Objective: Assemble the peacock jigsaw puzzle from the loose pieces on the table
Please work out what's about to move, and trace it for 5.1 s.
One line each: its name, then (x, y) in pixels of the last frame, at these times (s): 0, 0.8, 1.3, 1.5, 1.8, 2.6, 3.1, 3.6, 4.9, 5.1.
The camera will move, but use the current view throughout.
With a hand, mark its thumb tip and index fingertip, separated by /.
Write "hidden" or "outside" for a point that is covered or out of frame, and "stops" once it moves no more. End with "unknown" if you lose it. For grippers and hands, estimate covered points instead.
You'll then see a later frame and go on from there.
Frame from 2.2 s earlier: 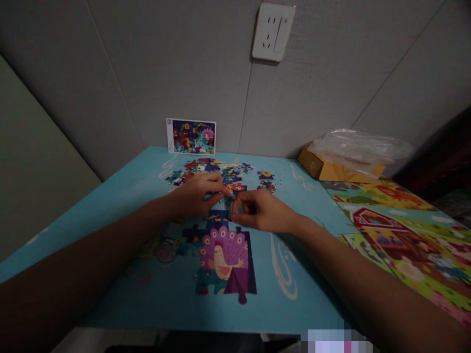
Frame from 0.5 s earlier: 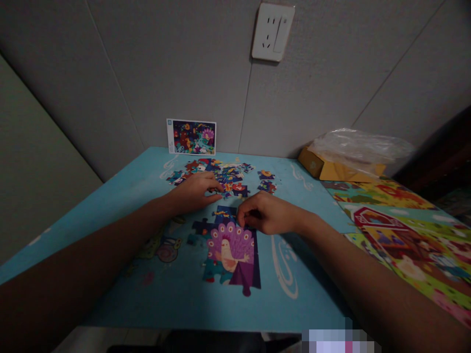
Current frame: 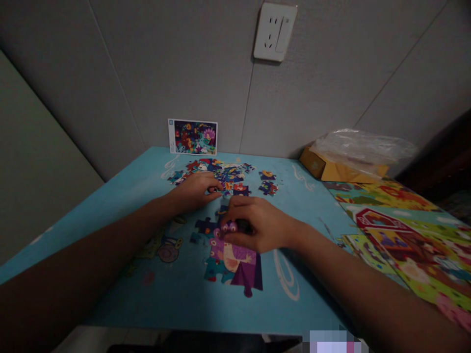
dark puzzle piece with red figure: (241, 189) (241, 189) (241, 189) (241, 189) (241, 189) (241, 189) (246, 189) (234, 181) (252, 188) (252, 188)
left hand: (221, 193)/(222, 192) (219, 194)/(221, 193) (219, 194)/(221, 193) (219, 194)/(222, 192) (220, 193)/(222, 192) (219, 193)/(221, 193) (222, 194)/(222, 193) (225, 181)/(218, 192) (224, 188)/(225, 191) (224, 189)/(225, 191)
right hand: (227, 241)/(222, 229) (238, 230)/(223, 230) (243, 227)/(233, 234) (247, 222)/(237, 227) (247, 222)/(239, 227) (240, 196)/(240, 177) (246, 192)/(242, 179) (238, 185)/(236, 204) (265, 186)/(269, 181) (266, 190)/(270, 182)

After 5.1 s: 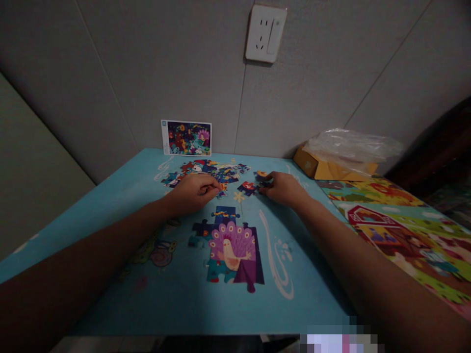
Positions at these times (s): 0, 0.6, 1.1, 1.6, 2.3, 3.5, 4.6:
dark multicolored puzzle piece: hidden hidden (267, 180) (262, 179) (267, 180) (249, 187) hidden
left hand: (217, 190)/(219, 192) (219, 190)/(219, 193) (218, 190)/(220, 193) (218, 190)/(219, 193) (217, 189)/(219, 193) (216, 181)/(214, 167) (228, 193)/(228, 175)
right hand: (261, 190)/(265, 182) (244, 188)/(249, 190) (263, 181)/(270, 176) (257, 181)/(256, 178) (261, 177)/(265, 177) (242, 193)/(245, 182) (233, 191)/(229, 180)

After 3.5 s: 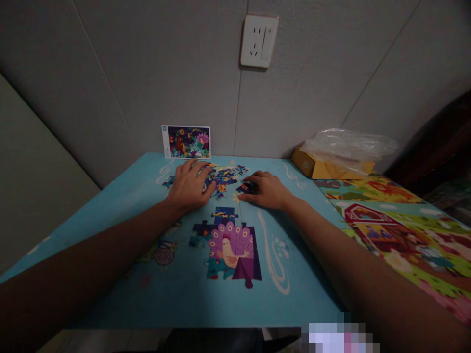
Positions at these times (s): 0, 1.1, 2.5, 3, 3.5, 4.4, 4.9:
dark blue puzzle piece: hidden hidden hidden hidden hidden (233, 185) (254, 182)
left hand: (216, 183)/(214, 170) (228, 194)/(227, 177) (217, 195)/(223, 183) (217, 192)/(223, 178) unknown
right hand: (241, 194)/(244, 183) (232, 192)/(228, 181) unknown

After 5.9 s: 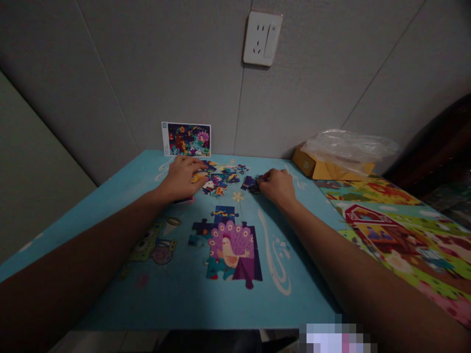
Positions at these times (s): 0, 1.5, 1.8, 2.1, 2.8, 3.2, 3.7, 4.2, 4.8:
orange and red patterned puzzle piece: hidden (222, 191) (222, 191) (222, 191) (222, 191) (241, 175) (251, 182) hidden hidden
teal puzzle piece with white figure: (209, 185) (249, 171) (255, 182) (252, 183) hidden hidden hidden hidden hidden
left hand: (206, 178)/(208, 169) (221, 186)/(221, 174) (219, 194)/(216, 175) (218, 195)/(217, 182) (217, 193)/(219, 179) (226, 197)/(227, 172) (220, 197)/(217, 184) (219, 196)/(214, 183) (218, 192)/(214, 180)
right hand: (263, 179)/(264, 179) (254, 170)/(253, 181) (263, 179)/(263, 187) (259, 179)/(262, 187) (234, 187)/(240, 200) (246, 173)/(246, 184) (258, 178)/(264, 180) (229, 192)/(227, 181) (238, 187)/(233, 182)

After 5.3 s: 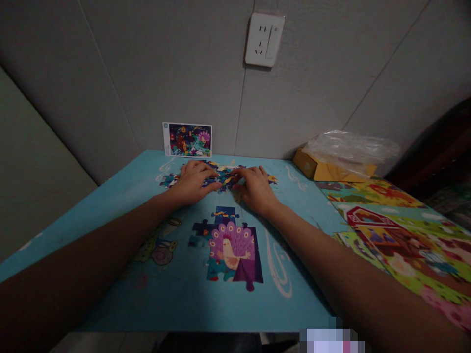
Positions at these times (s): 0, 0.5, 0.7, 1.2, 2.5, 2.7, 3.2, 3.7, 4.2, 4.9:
blue puzzle piece with yellow streak: (229, 179) (223, 183) (222, 185) (218, 200) (206, 214) stops
left hand: (220, 185)/(218, 178) (219, 181)/(223, 174) (219, 176)/(220, 173) (216, 192)/(212, 194) (204, 212)/(207, 206) (205, 215)/(208, 207) (207, 214)/(208, 206) (213, 212)/(209, 206) stops
right hand: (237, 185)/(231, 174) (228, 185)/(225, 175) (226, 186)/(225, 189) (223, 192)/(227, 205) (228, 208)/(230, 208) (228, 208)/(227, 209) (226, 208)/(225, 210) (225, 207)/(223, 210) (221, 213)/(222, 218) (220, 208)/(222, 215)

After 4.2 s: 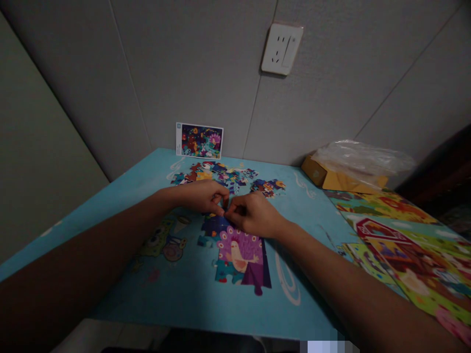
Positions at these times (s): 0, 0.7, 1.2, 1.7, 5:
left hand: (220, 215)/(221, 209) (220, 213)/(220, 209) (220, 211)/(222, 210) (237, 230)/(246, 216) (235, 197)/(233, 183)
right hand: (231, 215)/(231, 220) (230, 210)/(231, 217) (232, 214)/(244, 224) (254, 191)/(253, 209) (257, 169)/(256, 182)

